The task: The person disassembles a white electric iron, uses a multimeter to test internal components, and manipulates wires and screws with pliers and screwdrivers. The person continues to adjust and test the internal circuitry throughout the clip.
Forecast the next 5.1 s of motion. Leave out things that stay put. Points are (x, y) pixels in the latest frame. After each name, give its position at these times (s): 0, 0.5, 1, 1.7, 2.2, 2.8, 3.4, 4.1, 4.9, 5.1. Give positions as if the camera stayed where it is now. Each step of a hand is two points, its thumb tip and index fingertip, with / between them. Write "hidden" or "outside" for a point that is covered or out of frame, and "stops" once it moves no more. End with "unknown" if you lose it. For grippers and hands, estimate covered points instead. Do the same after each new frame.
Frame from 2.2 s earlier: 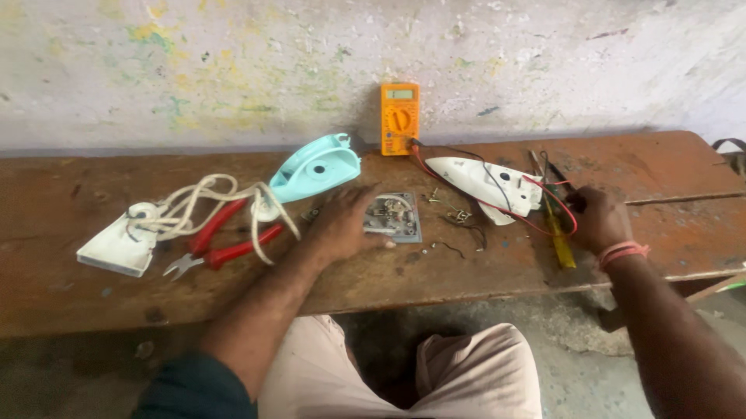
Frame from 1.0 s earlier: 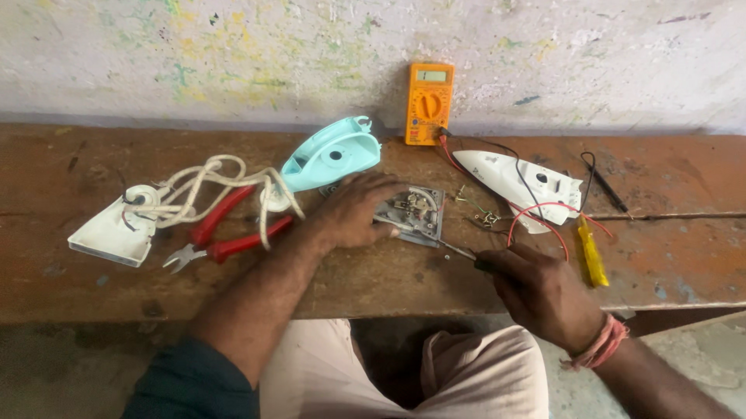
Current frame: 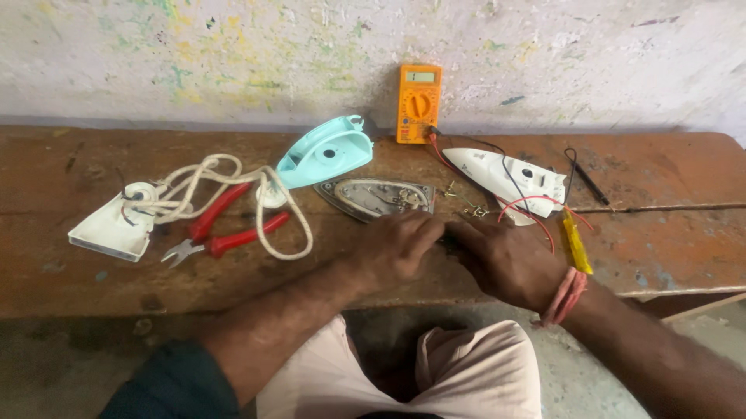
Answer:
green-handled screwdriver: (445, 239) (469, 234) (435, 229) (433, 245) (459, 242) (446, 241) (446, 240) (448, 241) stops
metal iron soleplate with heating element: (379, 199) (379, 199) (379, 199) (379, 199) (384, 207) stops
left hand: (431, 244)/(439, 226) (407, 190)/(410, 193) (399, 197)/(396, 196) (432, 242)/(431, 239) (386, 244)/(383, 178) (392, 241)/(389, 186) (381, 233)/(389, 189) stops
right hand: (461, 260)/(450, 234) (469, 248)/(467, 221) (457, 253)/(458, 232) (453, 262)/(436, 262) (485, 262)/(476, 241) (486, 264)/(459, 242) (489, 265)/(463, 241) (485, 266)/(470, 251) (489, 285)/(466, 250) (485, 286)/(467, 252)

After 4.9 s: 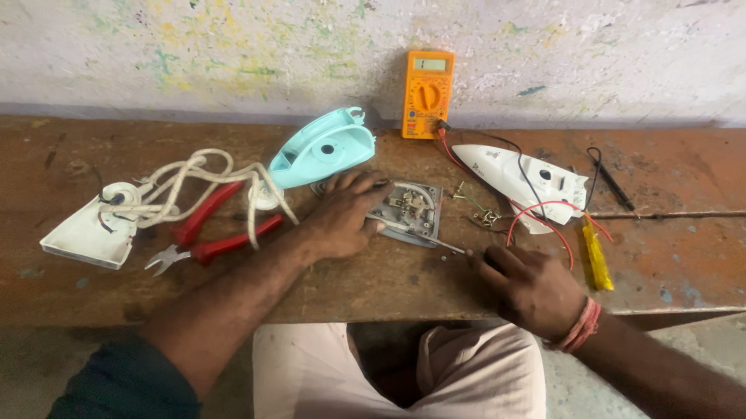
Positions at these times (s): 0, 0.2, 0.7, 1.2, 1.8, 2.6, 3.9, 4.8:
green-handled screwdriver: (455, 249) (456, 250) (455, 244) (454, 246) (453, 245) (456, 244) (455, 248) (471, 240)
metal iron soleplate with heating element: (390, 208) (390, 209) (390, 207) (389, 210) (390, 210) (388, 208) (385, 209) (378, 218)
left hand: (378, 231)/(390, 186) (377, 230)/(389, 186) (377, 231)/(390, 186) (380, 233)/(391, 187) (378, 232)/(391, 187) (377, 232)/(390, 187) (372, 230)/(388, 187) (369, 254)/(378, 188)
right hand: (496, 293)/(474, 256) (492, 294)/(474, 257) (492, 269)/(473, 252) (490, 271)/(470, 253) (485, 272)/(469, 253) (472, 263)/(477, 240) (468, 261)/(484, 261) (491, 251)/(495, 227)

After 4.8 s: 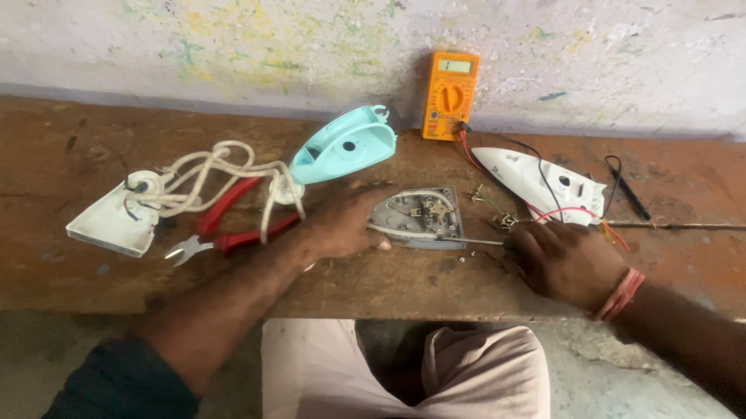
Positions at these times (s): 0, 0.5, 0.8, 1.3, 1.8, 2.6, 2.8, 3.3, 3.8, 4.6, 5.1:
green-handled screwdriver: (492, 243) (493, 245) (493, 242) (547, 255) (491, 248) (477, 251) stops
metal iron soleplate with heating element: (401, 218) (404, 217) (403, 213) (402, 214) (424, 212) stops
left hand: (387, 252)/(399, 186) (388, 252)/(396, 193) (389, 248)/(395, 191) (394, 245)/(400, 187) (444, 249)/(436, 171) (442, 258)/(427, 179) (443, 259)/(426, 179) (442, 257)/(430, 178) (441, 258)/(426, 180) (441, 256)/(423, 183) (442, 254)/(429, 176)
right hand: (512, 256)/(517, 232) (512, 264)/(520, 228) (509, 260)/(519, 230) (569, 275)/(555, 254) (518, 284)/(510, 261) (499, 285)/(490, 263) (496, 288)/(488, 260) (499, 288)/(490, 265) (499, 277)/(490, 259) (503, 272)/(495, 254) (496, 294)/(488, 266)

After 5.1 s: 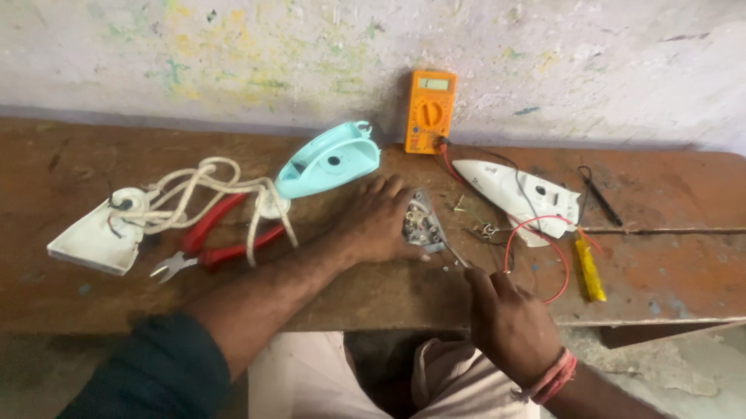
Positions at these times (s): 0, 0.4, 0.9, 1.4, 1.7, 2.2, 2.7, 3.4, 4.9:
green-handled screwdriver: (459, 258) (461, 257) (465, 258) (466, 255) (466, 257) (468, 257) (471, 258) (470, 253) (471, 245)
metal iron soleplate with heating element: (406, 225) (403, 219) (383, 226) (383, 224) (384, 226) (385, 226) (385, 228) stops
left hand: (425, 264)/(410, 188) (421, 253)/(404, 177) (390, 189)/(389, 194) (389, 186)/(389, 194) (395, 189)/(388, 194) (404, 198)/(396, 195) (400, 191)/(390, 195) (394, 187)/(394, 189) (391, 214)/(394, 188)
right hand: (478, 301)/(469, 274) (470, 280)/(478, 268) (468, 282)/(479, 258) (478, 270)/(479, 267) (483, 266)/(476, 287) (476, 276)/(484, 278) (471, 274)/(479, 283) (474, 273)/(481, 288) (485, 263)/(481, 249)

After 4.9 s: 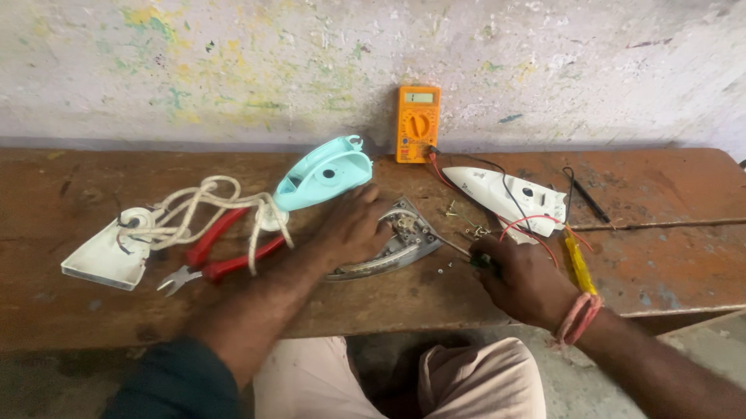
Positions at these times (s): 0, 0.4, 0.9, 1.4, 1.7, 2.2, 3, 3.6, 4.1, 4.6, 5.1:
green-handled screwdriver: (464, 253) (462, 254) (458, 254) (461, 258) (461, 255) (466, 256) (493, 245) (479, 251) (466, 256) (451, 260) (449, 260)
left hand: (387, 227)/(390, 202) (405, 263)/(388, 201) (402, 264)/(388, 205) (406, 262)/(389, 206) (408, 262)/(392, 203) (408, 266)/(389, 206) (405, 260)/(388, 206) (388, 285)/(392, 203) (373, 277)/(396, 211) (384, 283)/(397, 213) (388, 279)/(393, 212)
right hand: (478, 269)/(474, 256) (475, 272)/(471, 255) (472, 275)/(467, 260) (481, 279)/(474, 261) (476, 278)/(471, 264) (483, 275)/(474, 256) (502, 267)/(501, 239) (507, 265)/(487, 245) (495, 263)/(476, 251) (473, 268)/(467, 257) (470, 273)/(475, 260)

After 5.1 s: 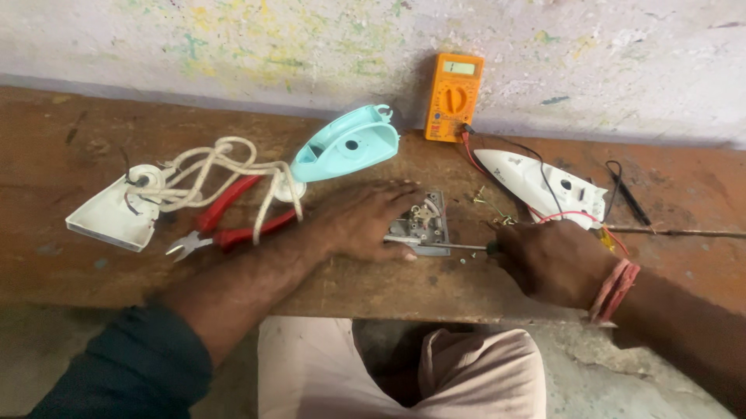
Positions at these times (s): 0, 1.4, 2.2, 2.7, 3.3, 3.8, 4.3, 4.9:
right hand: (497, 263)/(503, 250) (495, 272)/(504, 258) (495, 273)/(501, 254) (480, 264)/(495, 267) (493, 272)/(500, 249) (476, 265)/(487, 271) (489, 272)/(498, 250) (491, 272)/(495, 239)

